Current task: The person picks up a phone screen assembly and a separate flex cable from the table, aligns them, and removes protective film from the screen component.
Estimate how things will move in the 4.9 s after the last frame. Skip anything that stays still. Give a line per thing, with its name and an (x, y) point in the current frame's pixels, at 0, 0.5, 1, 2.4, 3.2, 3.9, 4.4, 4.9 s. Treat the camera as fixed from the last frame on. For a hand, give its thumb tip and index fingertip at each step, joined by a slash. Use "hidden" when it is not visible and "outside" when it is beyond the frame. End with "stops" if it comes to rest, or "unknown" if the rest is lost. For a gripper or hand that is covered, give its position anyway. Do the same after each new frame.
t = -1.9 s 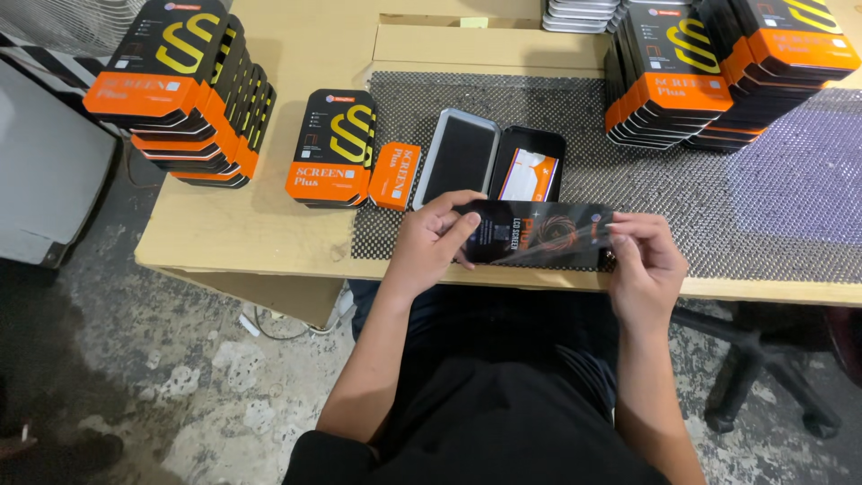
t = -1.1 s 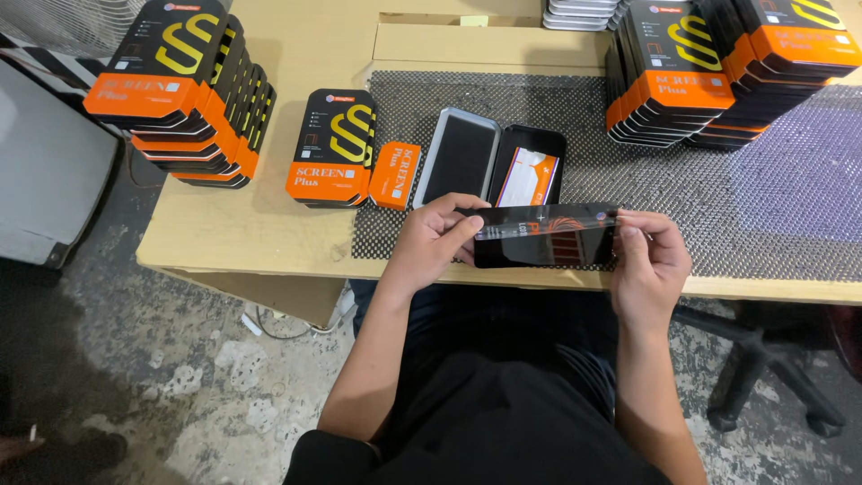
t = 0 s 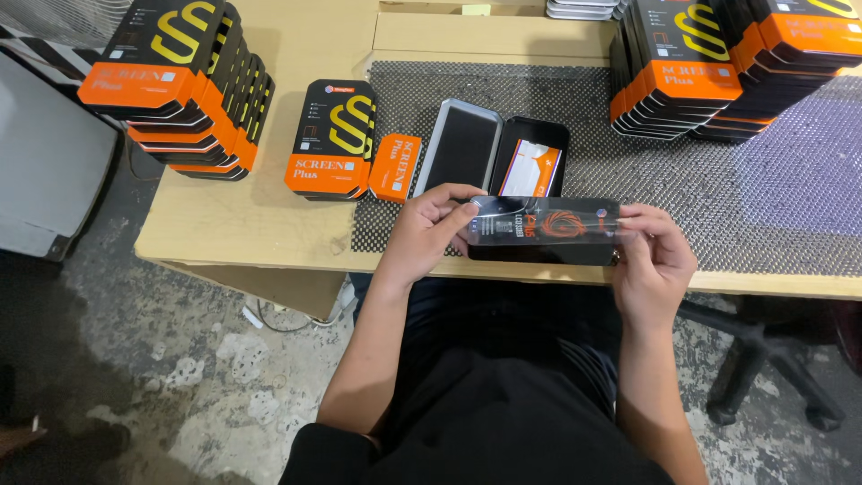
phone screen assembly with orange back and flex cable: (541, 230) (544, 231) (544, 230) (532, 229) (531, 224) (519, 192) (516, 188) (517, 183)
left hand: (474, 207)/(482, 194) (473, 206)/(480, 191) (474, 209)/(478, 193) (470, 218)/(471, 186) (467, 215)/(468, 184) (458, 203)/(451, 171) (457, 203)/(450, 172) (452, 203)/(444, 173)
right hand: (626, 222)/(629, 224) (631, 228)/(628, 230) (626, 232)/(625, 236) (615, 252)/(614, 254) (616, 222)/(620, 219) (581, 247)/(579, 223) (529, 269)/(531, 199) (597, 208)/(617, 152)

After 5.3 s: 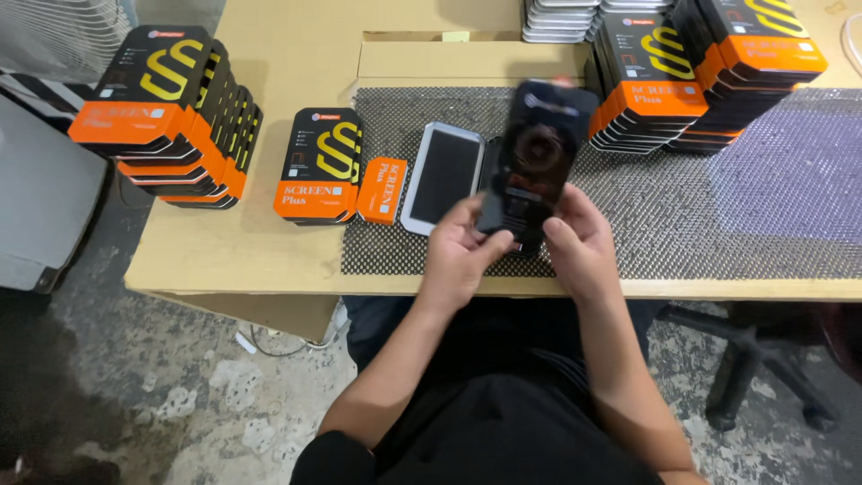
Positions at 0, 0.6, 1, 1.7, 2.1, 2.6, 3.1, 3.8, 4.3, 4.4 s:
phone screen assembly with orange back and flex cable: (537, 162) (560, 186) (557, 182) (554, 171) (494, 164) (466, 170) (478, 181) (485, 179) (504, 191) (505, 191)
left hand: (513, 233)/(497, 195) (527, 250)/(517, 217) (526, 243)/(515, 212) (532, 242)/(515, 188) (498, 205)/(502, 172) (483, 245)/(479, 181) (479, 253)/(486, 181) (490, 258)/(492, 185) (506, 217)/(520, 197) (509, 217)/(520, 197)
right hand: (543, 223)/(543, 177) (565, 204)/(553, 194) (606, 193)/(550, 185) (539, 231)/(532, 221) (510, 248)/(532, 187) (504, 263)/(500, 244) (503, 271)/(497, 275) (548, 252)/(524, 241) (501, 264)/(503, 265) (501, 263)/(505, 263)

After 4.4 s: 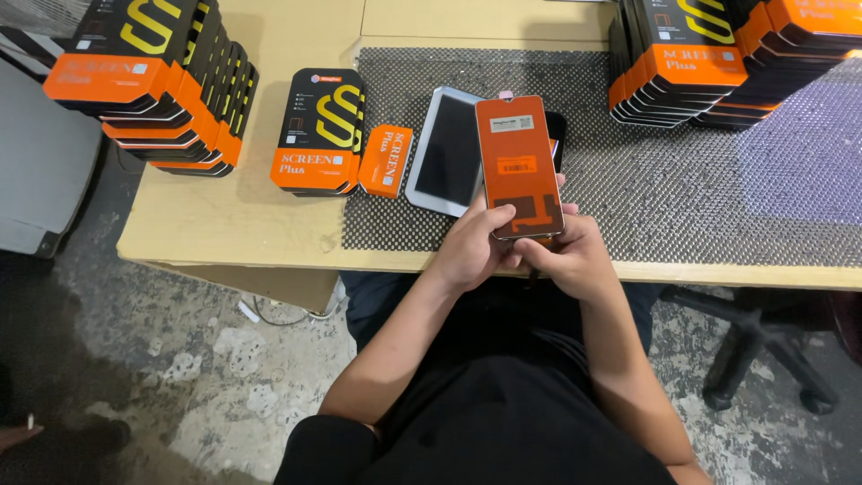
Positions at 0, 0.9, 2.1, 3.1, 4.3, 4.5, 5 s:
phone screen assembly with orange back and flex cable: (519, 167) (513, 157) (503, 155) (495, 153) (470, 148) stops
left hand: (522, 196)/(535, 174) (527, 202)/(533, 176) (509, 199)/(515, 174) (496, 193)/(502, 172) (469, 182)/(469, 148) stops
right hand: (510, 244)/(514, 244) (507, 239)/(514, 251) (531, 233)/(532, 267) (510, 238)/(510, 254) (518, 282)/(519, 281) (524, 288)/(524, 285) (540, 303)/(541, 274)

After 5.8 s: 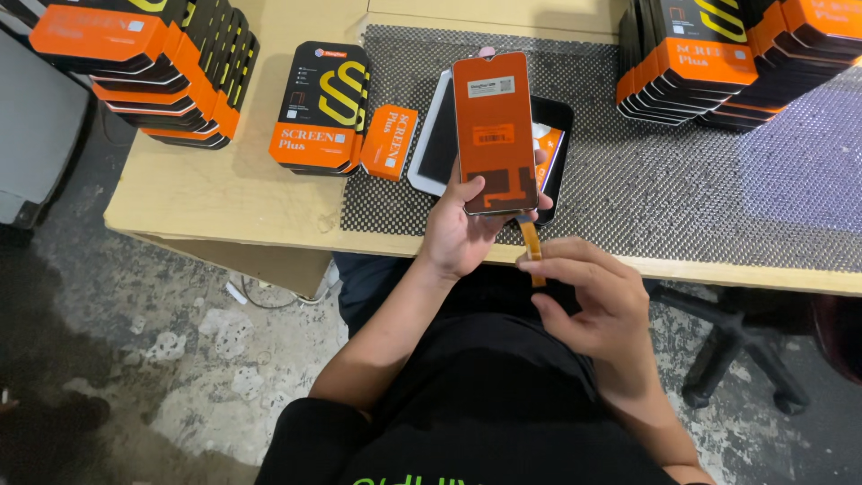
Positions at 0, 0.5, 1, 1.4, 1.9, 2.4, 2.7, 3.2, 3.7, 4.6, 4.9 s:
phone screen assembly with orange back and flex cable: (494, 135) (498, 134) (531, 149) (546, 155) (584, 120) (549, 152) (537, 154) (529, 157) (532, 160) hidden hidden
black hinged tin case with yellow S logo: (490, 147) (490, 147) (490, 147) (490, 147) (490, 147) (490, 147) (497, 148) (494, 147) (525, 152) (529, 159) (532, 170)
left hand: (484, 179)/(494, 141) (487, 181)/(500, 141) (512, 205)/(520, 158) (536, 234)/(540, 165) (562, 213)/(560, 155) (494, 202)/(501, 176) (460, 196)/(464, 167) (439, 188)/(452, 170) (498, 176)/(487, 130) (555, 239)/(553, 186) (539, 239)/(542, 196)
right hand: (524, 294)/(526, 264) (529, 281)/(533, 259) (572, 233)/(577, 209) (570, 199)/(598, 131) (555, 178)/(593, 118) (562, 163)/(579, 94) (549, 165)/(572, 104) (535, 168)/(547, 131) (532, 173)/(540, 139) (568, 201)/(557, 188) (575, 197)/(585, 157)

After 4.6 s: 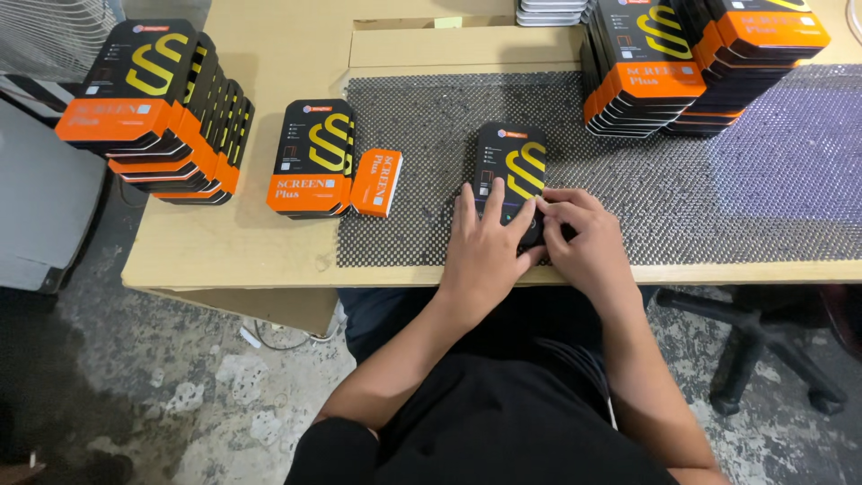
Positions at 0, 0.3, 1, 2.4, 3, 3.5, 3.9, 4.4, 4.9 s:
black hinged tin case with yellow S logo: (508, 182) (511, 193) (535, 214) (541, 209) (547, 209) (562, 224) (619, 73) (644, 50) (661, 32)
orange Screen Plus cardboard sleeve: (376, 182) (376, 182) (370, 176) (469, 227) (482, 226) (522, 260) (614, 131) (650, 88) (672, 68)
left hand: (539, 255)/(531, 205) (523, 257)/(520, 215) (401, 198)/(387, 162) (502, 273)/(478, 177) (522, 262)/(492, 174) (495, 240)/(501, 205) (587, 131)/(563, 97) (629, 92)/(596, 74) (644, 92)/(622, 50)
right hand: (546, 218)/(535, 207) (551, 213)/(556, 176) (585, 197)/(589, 162) (581, 209)/(601, 157) (594, 214)/(614, 160) (638, 199)/(633, 168) (620, 173)/(672, 111) (667, 117)/(705, 76) (689, 90)/(727, 64)

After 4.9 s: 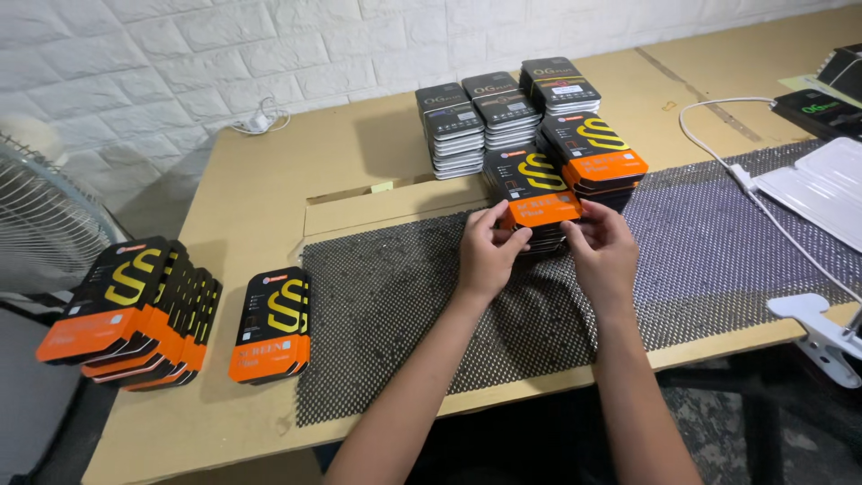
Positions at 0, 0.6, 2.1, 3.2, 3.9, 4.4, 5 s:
black hinged tin case with yellow S logo: (272, 323) (272, 323) (274, 331) (499, 320) (491, 324) (470, 320) (467, 353)
orange Screen Plus cardboard sleeve: (268, 358) (268, 358) (265, 376) (382, 366) (313, 355) (295, 343) (295, 343)
left hand: (529, 231)/(506, 201) (490, 304)/(492, 295) (295, 380)/(243, 357) (410, 407)/(399, 338) (329, 381)/(339, 340) (435, 386)/(425, 324) (466, 403)/(425, 352)
right hand: (563, 222)/(583, 201) (514, 264)/(529, 262) (307, 409)/(291, 356) (532, 314)/(541, 279) (513, 321)/(523, 284) (479, 305)/(486, 258) (474, 313)/(466, 287)

